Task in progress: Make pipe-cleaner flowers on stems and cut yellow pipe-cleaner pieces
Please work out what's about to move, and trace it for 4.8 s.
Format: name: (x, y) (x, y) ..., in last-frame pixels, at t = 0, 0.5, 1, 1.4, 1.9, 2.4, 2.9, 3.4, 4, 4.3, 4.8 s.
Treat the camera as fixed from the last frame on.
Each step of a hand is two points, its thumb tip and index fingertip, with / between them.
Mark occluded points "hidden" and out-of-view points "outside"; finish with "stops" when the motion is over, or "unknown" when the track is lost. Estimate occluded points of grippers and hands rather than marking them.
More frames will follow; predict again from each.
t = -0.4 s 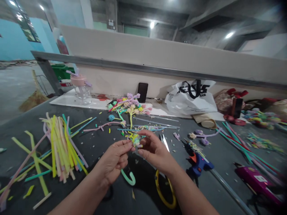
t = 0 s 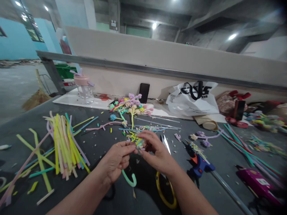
yellow pipe-cleaner flower on a mint-green stem: (139, 144) (139, 146) (138, 145) (125, 132) (129, 134) (134, 139) (135, 141) (136, 142) (135, 139) (135, 138) (122, 129)
short yellow pipe-cleaner piece: hidden hidden hidden (133, 141) (139, 138) (138, 144) (136, 143) (136, 144) hidden hidden hidden
left hand: (137, 145)/(135, 147) (138, 148)/(135, 152) (135, 146)/(129, 151) (124, 136)/(123, 139) (129, 139)/(126, 143) (134, 141)/(130, 147) (135, 144)/(131, 150) (137, 146)/(133, 150) (133, 146)/(133, 149) (133, 144)/(132, 147) (125, 134)/(118, 139)
right hand: (142, 151)/(137, 137) (144, 151)/(138, 142) (145, 149)/(140, 137) (140, 148)/(133, 147) (146, 140)/(143, 138) (142, 143)/(141, 144) (140, 143)/(139, 144) (141, 143)/(140, 146) (148, 138)/(148, 133) (153, 135)/(153, 130) (146, 138)/(143, 134)

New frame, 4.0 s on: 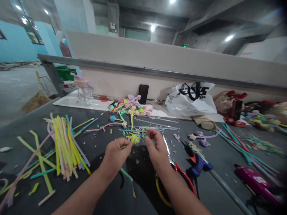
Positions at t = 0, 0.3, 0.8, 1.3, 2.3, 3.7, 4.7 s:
yellow pipe-cleaner flower on a mint-green stem: (134, 140) (134, 138) (122, 130) (121, 128) (130, 135) stops
left hand: (132, 147)/(132, 149) (133, 144)/(131, 148) (124, 134)/(117, 140) (123, 133)/(116, 139) (129, 139)/(128, 144) (129, 143)/(128, 145) (131, 144)/(129, 145)
right hand: (147, 138)/(147, 133) (152, 135)/(152, 130) (146, 138)/(143, 135) (143, 143)/(139, 143) (137, 148)/(137, 151) (151, 147)/(145, 140) (208, 172)/(202, 167)

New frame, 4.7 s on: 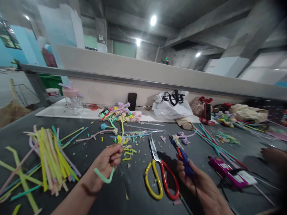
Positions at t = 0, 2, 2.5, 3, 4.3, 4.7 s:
yellow pipe-cleaner flower on a mint-green stem: (122, 141) (128, 147) (120, 140) (120, 139) (125, 143) (126, 144)
left hand: (122, 147)/(121, 149) (130, 151)/(127, 156) (122, 145)/(121, 147) (121, 145)/(120, 147) (125, 148)/(125, 148) (126, 147)/(126, 149)

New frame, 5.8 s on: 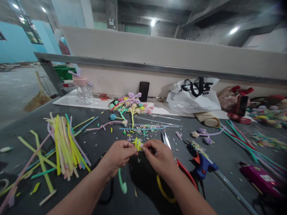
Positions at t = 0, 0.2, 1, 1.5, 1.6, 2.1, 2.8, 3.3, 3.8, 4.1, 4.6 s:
yellow pipe-cleaner flower on a mint-green stem: (138, 145) (138, 145) (135, 140) (139, 143) (138, 143) (129, 133) (123, 135) (138, 147) (141, 158) (140, 156) (141, 152)
short yellow pipe-cleaner piece: hidden hidden hidden hidden hidden hidden (141, 145) (142, 148) (140, 157) (139, 154) (142, 152)
left hand: (139, 148)/(135, 153) (139, 149)/(135, 153) (138, 143)/(136, 149) (142, 148)/(139, 152) (141, 148)/(138, 153) (130, 139)/(128, 142) (125, 142)/(125, 146) (138, 153)/(137, 158) (140, 165)/(135, 168) (140, 162)/(135, 166) (138, 158)/(137, 162)
right hand: (146, 148)/(144, 151) (145, 148)/(145, 151) (147, 142)/(146, 141) (141, 150)/(139, 143) (141, 151)/(139, 144) (155, 137)/(152, 134) (146, 145)/(145, 148) (145, 149)/(143, 142) (144, 164)/(138, 158) (143, 159)/(138, 156) (143, 155)/(141, 155)

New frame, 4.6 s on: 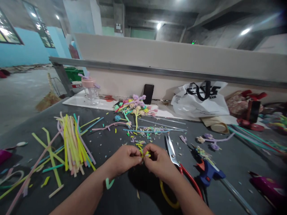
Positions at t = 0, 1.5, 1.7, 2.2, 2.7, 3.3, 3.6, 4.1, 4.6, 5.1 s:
yellow pipe-cleaner flower on a mint-green stem: (144, 155) (137, 139) (137, 139) (135, 139) (134, 139) (133, 136) stops
blue hot glue gun: (209, 169) (209, 169) (209, 169) (209, 169) (209, 169) (216, 165) (228, 154) (172, 158) (161, 157) (161, 157)
left hand: (141, 160)/(140, 164) (135, 147)/(133, 151) (135, 145)/(133, 148) (133, 143)/(133, 147) (133, 144)/(133, 148) (132, 141)/(133, 145) (132, 141)/(133, 145) (133, 140)/(133, 144) stops
right hand: (146, 157)/(144, 157) (156, 140)/(152, 141) (165, 137)/(161, 138) (236, 144)/(222, 148) (234, 187)/(231, 194) (217, 171)/(215, 179) (235, 157)/(224, 152) (161, 165)/(158, 156) (155, 168)/(155, 151) (155, 166)/(153, 158)

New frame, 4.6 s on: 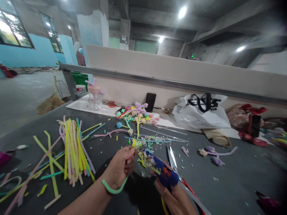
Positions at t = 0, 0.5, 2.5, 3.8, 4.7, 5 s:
blue hot glue gun: (163, 170) (163, 170) hidden (229, 194) stops
left hand: (136, 149)/(136, 153) (137, 149)/(136, 155) (132, 147)/(132, 151) (133, 147)/(132, 151) (141, 152)/(139, 157) (139, 150)/(138, 157)
right hand: (157, 182)/(157, 163) (157, 179)/(154, 171) unknown

